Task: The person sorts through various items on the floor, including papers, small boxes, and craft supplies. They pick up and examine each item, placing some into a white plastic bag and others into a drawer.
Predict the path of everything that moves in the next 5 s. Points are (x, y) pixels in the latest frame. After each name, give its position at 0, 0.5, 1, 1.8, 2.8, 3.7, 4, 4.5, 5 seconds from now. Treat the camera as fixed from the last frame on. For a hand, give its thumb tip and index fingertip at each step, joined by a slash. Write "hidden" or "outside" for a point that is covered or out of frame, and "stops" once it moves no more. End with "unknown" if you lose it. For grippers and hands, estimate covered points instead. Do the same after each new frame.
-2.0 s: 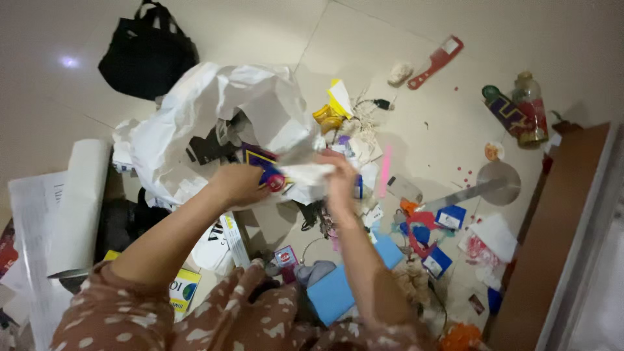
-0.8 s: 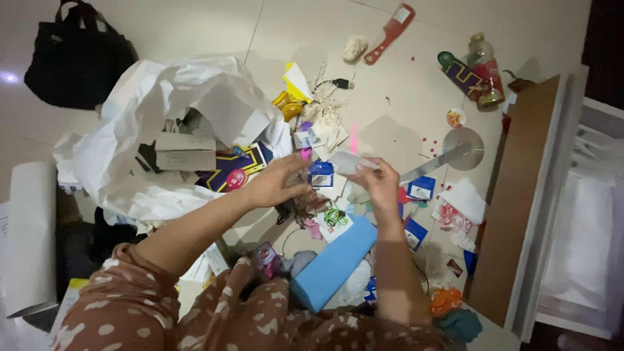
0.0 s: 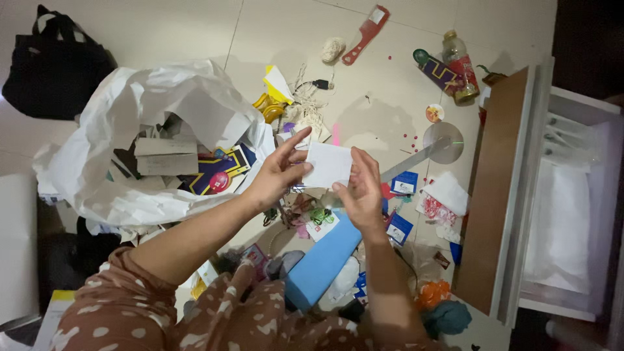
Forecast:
folded white paper with portrait photo: (328, 166) (329, 168) (331, 174) (334, 177) (321, 170) (324, 177) (314, 174) (322, 177) (326, 172)
left hand: (308, 169)/(308, 132) (308, 172)/(317, 150) (325, 198)/(323, 164) (325, 191)/(335, 177) (310, 163)/(311, 168) (307, 168)/(306, 151) (317, 176)/(283, 135) (309, 194)/(299, 121) (315, 183)/(296, 125)
right hand: (337, 184)/(353, 148) (349, 184)/(356, 166) (359, 177)/(364, 178) (352, 180)/(354, 176) (331, 182)/(339, 159) (349, 176)/(346, 172) (333, 189)/(334, 181) (349, 193)/(354, 189) (330, 187)/(334, 171)

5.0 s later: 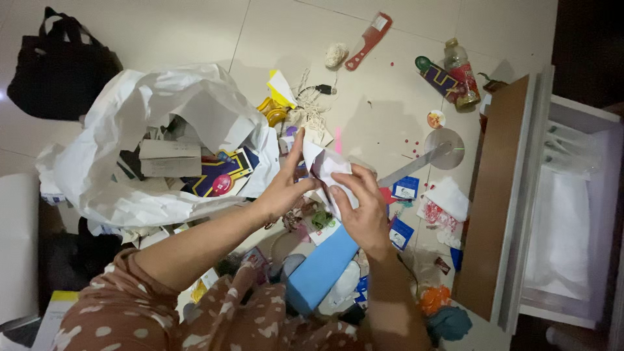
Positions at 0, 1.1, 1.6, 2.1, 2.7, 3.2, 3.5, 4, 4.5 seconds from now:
folded white paper with portrait photo: (328, 175) (330, 176) (328, 176) (322, 178) (319, 182) (305, 179) (229, 134) hidden hidden
folded ID photocopy with paper slips: (292, 142) (292, 142) (292, 142) (292, 142) (292, 142) (292, 142) (292, 142) (292, 142) (335, 159)
white paper with repeating print: (313, 136) (313, 136) (313, 136) (313, 136) (313, 136) (313, 136) (313, 136) (313, 136) (345, 158)
left hand: (316, 187)/(298, 129) (318, 179)/(291, 132) (323, 177)/(293, 133) (315, 180)/(314, 157) (305, 198)/(302, 133) (294, 172)/(304, 156) (206, 138)/(216, 127) (151, 158)/(147, 147) (261, 183)/(271, 163)
right hand: (331, 190)/(335, 174) (353, 176)/(348, 176) (347, 176)/(345, 175) (335, 185)/(335, 175) (328, 187)/(331, 177) (325, 181)/(325, 167) (358, 161)/(357, 152) (308, 159)/(310, 141) (344, 163)/(345, 163)

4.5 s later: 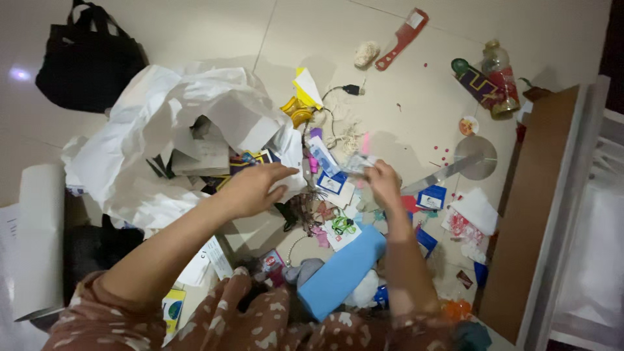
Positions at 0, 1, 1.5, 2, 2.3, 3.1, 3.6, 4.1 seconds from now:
folded ID photocopy with paper slips: (359, 166) (365, 180) (366, 180) (368, 181) (391, 174) (357, 182) (367, 182) (363, 181)
white paper with repeating print: (369, 165) (428, 179) (392, 176) (392, 174) (413, 173) (377, 176) (402, 167) (394, 167)
left hand: (283, 190)/(294, 170) (351, 190)/(344, 189) (349, 190)/(347, 189) (350, 196)/(349, 190) (340, 186)/(337, 182) (346, 189)/(352, 176) (339, 179)/(350, 173) (339, 176)/(347, 171)
right hand: (367, 169)/(367, 169) (426, 184)/(440, 179) (386, 187)/(384, 177) (382, 183)/(380, 185) (402, 180)/(400, 181) (367, 188)/(364, 188) (397, 182)/(390, 183) (397, 185)/(386, 181)

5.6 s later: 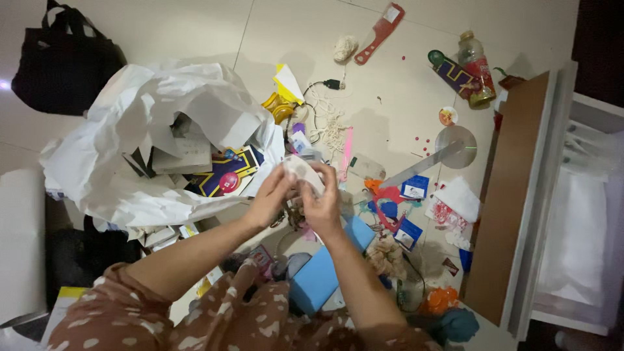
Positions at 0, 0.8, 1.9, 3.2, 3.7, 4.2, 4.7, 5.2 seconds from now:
light blue Fazzio leaflet: (302, 145) (304, 148) (303, 159) (331, 158) (331, 156) (322, 161) (334, 161) (343, 159)
left hand: (291, 177)/(298, 164) (171, 152)/(167, 141) (311, 174)/(309, 142) (315, 180)/(316, 157) (314, 179)/(317, 157) (305, 169)/(314, 160) (302, 165)/(310, 159) (319, 178)/(329, 179)
right hand: (302, 182)/(309, 166) (311, 163)/(314, 149) (313, 184)/(314, 171) (318, 180)/(319, 177) (318, 182)/(321, 181) (349, 171)/(347, 169) (383, 164)/(377, 163) (373, 166)/(368, 165)

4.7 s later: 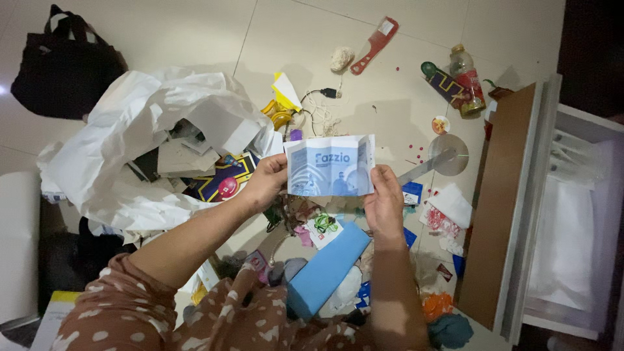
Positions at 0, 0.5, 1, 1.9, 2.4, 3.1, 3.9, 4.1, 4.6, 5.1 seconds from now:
light blue Fazzio leaflet: (330, 167) (339, 164) (301, 171) hidden hidden hidden hidden hidden hidden hidden
blue sachet with white label: hidden hidden hidden (329, 173) (312, 179) (317, 178) (321, 180) (322, 179) (321, 175) (322, 174)
left hand: (299, 170)/(307, 165) (315, 183)/(325, 184) (306, 190)/(300, 158) (187, 151)/(187, 148) (304, 184)/(297, 184) (310, 184)/(310, 177) (305, 173)/(311, 176) (296, 163)/(309, 171) (310, 180)/(310, 178) (308, 178)/(310, 179)
right hand: (378, 170)/(371, 169) (368, 172)/(363, 171) (316, 187)/(313, 184) (329, 176)/(330, 176) (317, 179)/(316, 174) (328, 185)/(333, 168) (337, 180)/(338, 172) (344, 187)/(339, 183) (326, 182)/(340, 157) (333, 180)/(349, 158)

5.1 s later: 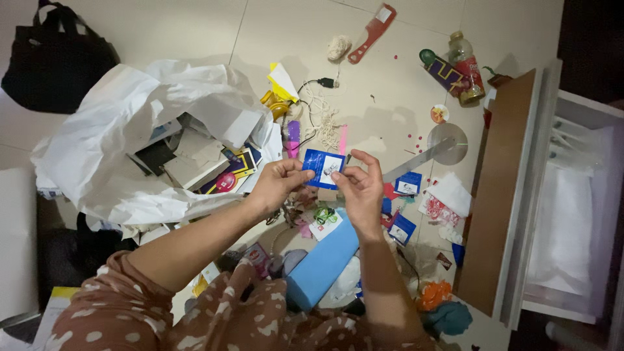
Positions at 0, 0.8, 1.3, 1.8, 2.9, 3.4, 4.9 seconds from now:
blue sachet with white label: (324, 170) (315, 176) (316, 173) (319, 176) (303, 172) (312, 166) (265, 148)
blue sachet with white label: (408, 183) (408, 183) (408, 183) (408, 183) (407, 185) (394, 166) (297, 150)
left hand: (309, 174)/(311, 175) (313, 174)/(310, 168) (308, 167)/(306, 157) (305, 167)/(302, 159) (304, 170)/(306, 174) (309, 166)/(312, 173) (258, 146)/(271, 145)
right hand: (335, 176)/(351, 153) (339, 175)/(348, 159) (332, 185)/(343, 167) (336, 185)/(348, 171) (405, 188)/(428, 183) (400, 173)/(400, 170) (305, 156)/(311, 147)

